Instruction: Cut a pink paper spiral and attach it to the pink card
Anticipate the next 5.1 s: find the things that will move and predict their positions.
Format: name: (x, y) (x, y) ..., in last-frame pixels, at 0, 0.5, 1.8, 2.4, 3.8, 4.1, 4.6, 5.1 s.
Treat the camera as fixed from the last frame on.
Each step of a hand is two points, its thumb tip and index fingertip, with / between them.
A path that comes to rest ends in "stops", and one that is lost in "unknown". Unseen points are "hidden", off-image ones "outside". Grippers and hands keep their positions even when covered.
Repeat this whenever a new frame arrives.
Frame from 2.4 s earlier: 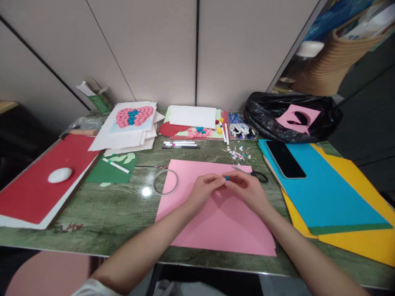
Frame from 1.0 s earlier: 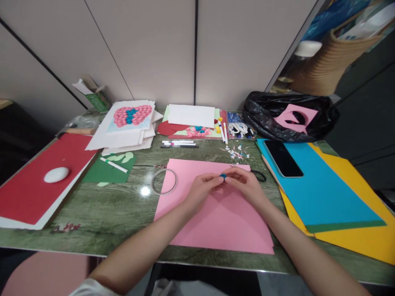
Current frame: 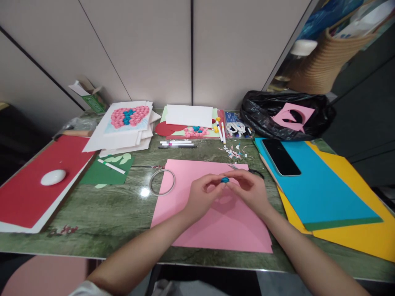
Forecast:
left hand: (224, 184)/(226, 181) (224, 185)/(226, 180) (222, 182)/(223, 183) (222, 184)/(223, 184) (223, 183)/(223, 183) (223, 185)/(223, 188) stops

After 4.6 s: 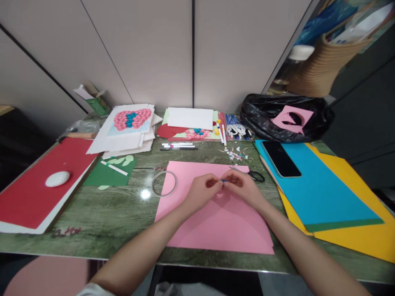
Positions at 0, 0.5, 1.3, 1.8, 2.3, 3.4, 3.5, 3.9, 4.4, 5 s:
small blue paper flower: (223, 181) (222, 182) (222, 181) (204, 165) (184, 134) (187, 134) stops
thin roll of tape: (164, 183) (164, 183) (164, 183) (164, 183) (164, 183) (164, 183) (164, 183) (164, 184) (132, 176) (130, 176)
black-handled scissors: (251, 174) (251, 174) (251, 174) (251, 174) (251, 174) (251, 174) (251, 174) (252, 177) (253, 179) (268, 178)
left hand: (221, 184)/(223, 188) (222, 186)/(223, 188) (221, 186)/(223, 188) (201, 166)/(202, 171) (182, 132)/(182, 134) (171, 140)/(174, 138) (174, 152)/(176, 150) (163, 200)/(163, 198) (140, 184)/(139, 180) (211, 248)/(219, 237)

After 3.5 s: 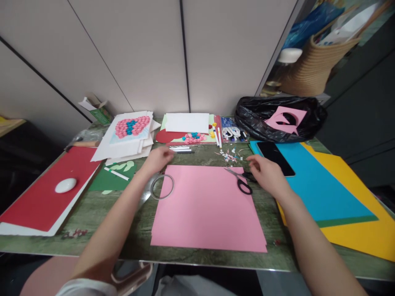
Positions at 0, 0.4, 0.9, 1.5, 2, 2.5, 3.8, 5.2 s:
thin roll of tape: (162, 187) (161, 188) (132, 181) stops
black-handled scissors: (243, 179) (243, 179) (245, 180) (261, 179) (272, 180) stops
thin wooden stick: (259, 174) (259, 174) (259, 174) (260, 168) (267, 175) stops
pink paper sheet: (207, 205) (207, 205) (207, 205) (207, 205) (207, 205) (207, 205) (220, 178) (217, 193)
left hand: (172, 156)/(173, 154) (162, 203)/(162, 201) (140, 188)/(139, 184) (207, 246)/(214, 236) (206, 247)/(213, 239) (208, 247)/(213, 240) (190, 209)/(184, 191) (205, 183)/(206, 174)
right hand: (252, 166)/(247, 161) (246, 177)/(245, 174) (252, 182)/(249, 176) (265, 176)/(264, 171) (242, 170)/(234, 163) (243, 170)/(235, 161) (233, 174)/(232, 161) (234, 171)/(233, 160)

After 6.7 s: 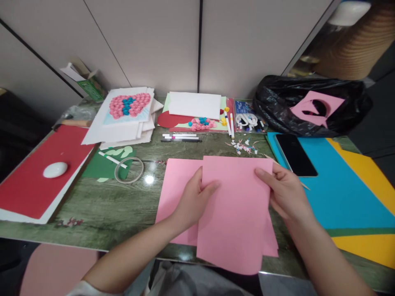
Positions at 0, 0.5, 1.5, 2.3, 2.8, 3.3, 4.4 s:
right hand: (255, 169)/(253, 164) (256, 168)/(252, 164) (257, 170)/(253, 161) (262, 167)/(260, 159) (266, 166)/(263, 156) (269, 165)/(268, 156) (270, 165)/(270, 155)

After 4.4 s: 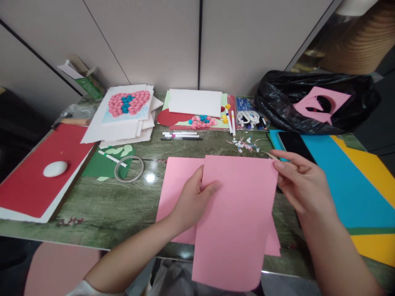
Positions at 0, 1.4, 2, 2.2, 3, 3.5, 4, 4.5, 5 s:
pink paper sheet: (235, 217) (234, 215) (232, 208) (230, 207) (225, 198) (223, 194) (224, 192) (222, 191) (220, 186)
left hand: (220, 181)/(221, 171) (218, 177)/(218, 168) (215, 175)/(215, 164) (215, 172)/(214, 162) (209, 167)/(209, 158) (207, 165)/(205, 156) (205, 164)/(204, 155) (203, 162)/(202, 154) (201, 160)/(199, 152)
right hand: (273, 163)/(273, 153) (267, 166)/(271, 174) (264, 166)/(264, 173) (260, 167)/(262, 172) (251, 168)/(252, 174) (249, 170)/(251, 176) (248, 170)/(250, 174) (247, 172)/(249, 175) (246, 173)/(248, 177)

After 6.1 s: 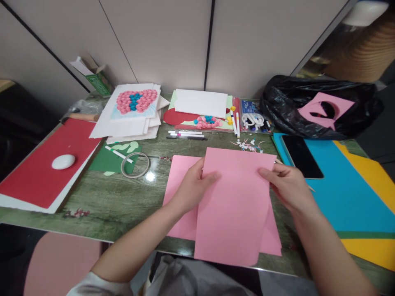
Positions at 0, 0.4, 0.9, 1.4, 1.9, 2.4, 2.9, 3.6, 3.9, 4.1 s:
pink paper sheet: (234, 204) (233, 201) (226, 184) (225, 184) (244, 177) (250, 171) (245, 165) (235, 159) (233, 156) (232, 158)
left hand: (222, 173)/(222, 161) (220, 171)/(220, 160) (210, 161)/(210, 154) (210, 160)/(210, 154) (224, 176)/(224, 165) (225, 176)/(227, 176) (220, 170)/(222, 169) (215, 164)/(217, 164) (213, 163)/(216, 161) (212, 163)/(215, 160)
right hand: (258, 171)/(257, 172) (258, 171)/(255, 171) (248, 177)/(253, 182) (250, 179)/(249, 179) (265, 165)/(269, 167) (276, 164)/(279, 163) (265, 168)/(270, 171) (261, 168)/(264, 173) (259, 169)/(261, 173) (257, 169)/(260, 172)

